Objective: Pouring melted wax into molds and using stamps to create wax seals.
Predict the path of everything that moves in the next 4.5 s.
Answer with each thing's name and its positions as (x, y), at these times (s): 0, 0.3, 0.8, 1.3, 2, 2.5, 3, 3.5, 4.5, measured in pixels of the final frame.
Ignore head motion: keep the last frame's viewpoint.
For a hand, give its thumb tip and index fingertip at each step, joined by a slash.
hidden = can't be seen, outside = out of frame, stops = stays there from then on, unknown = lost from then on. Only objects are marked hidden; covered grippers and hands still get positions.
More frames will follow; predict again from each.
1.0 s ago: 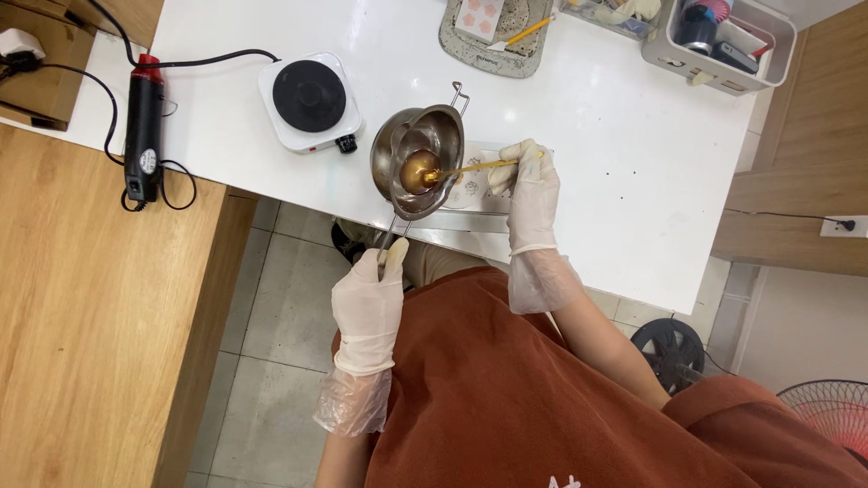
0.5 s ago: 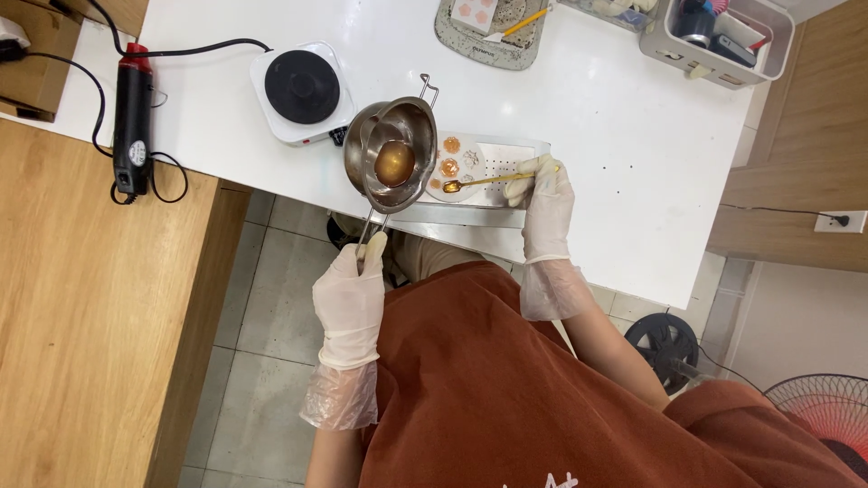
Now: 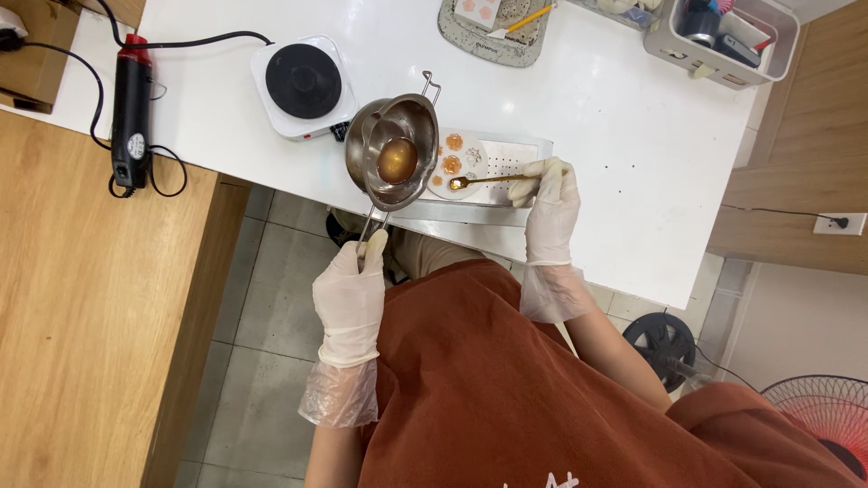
stainless steel melting pot: (400, 153) (402, 155) (404, 156) (412, 157) (416, 155) (414, 158) (411, 155) (411, 157) (425, 151)
long gold spoon: (491, 179) (493, 184) (489, 191) (484, 164) (462, 156) (478, 165) (498, 183) (495, 186) (492, 158)
left hand: (383, 240)/(371, 251) (383, 241)/(371, 253) (386, 242)/(371, 254) (391, 242)/(379, 254) (395, 242)/(382, 251) (394, 241)/(380, 255) (390, 240)/(376, 253) (390, 240)/(375, 253) (402, 240)/(387, 248)
right hand: (553, 162)/(534, 171) (552, 173)/(532, 180) (542, 187)/(524, 193) (550, 146)/(528, 155) (518, 138)/(496, 147) (540, 145)/(516, 156) (559, 166)/(538, 176) (556, 176)/(537, 182) (564, 146)/(540, 152)

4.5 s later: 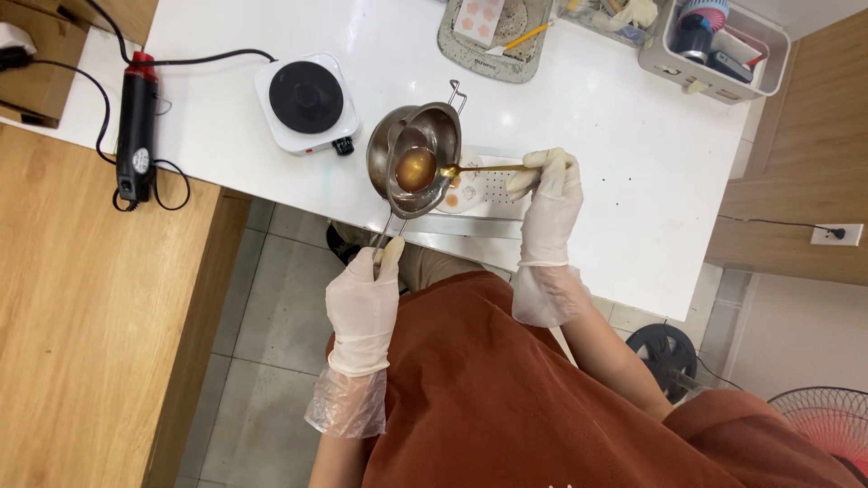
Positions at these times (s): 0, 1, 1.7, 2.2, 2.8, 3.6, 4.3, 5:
long gold spoon: (487, 168) (499, 183) (507, 194) (504, 198) (473, 165) (496, 178) (505, 190) (507, 191)
right hand: (557, 155)/(534, 161) (559, 164)/(534, 176) (566, 192)/(546, 195) (560, 198)/(541, 200) (533, 152)/(510, 159) (555, 158)/(532, 170) (566, 181)/(545, 186) (573, 182)/(549, 188)

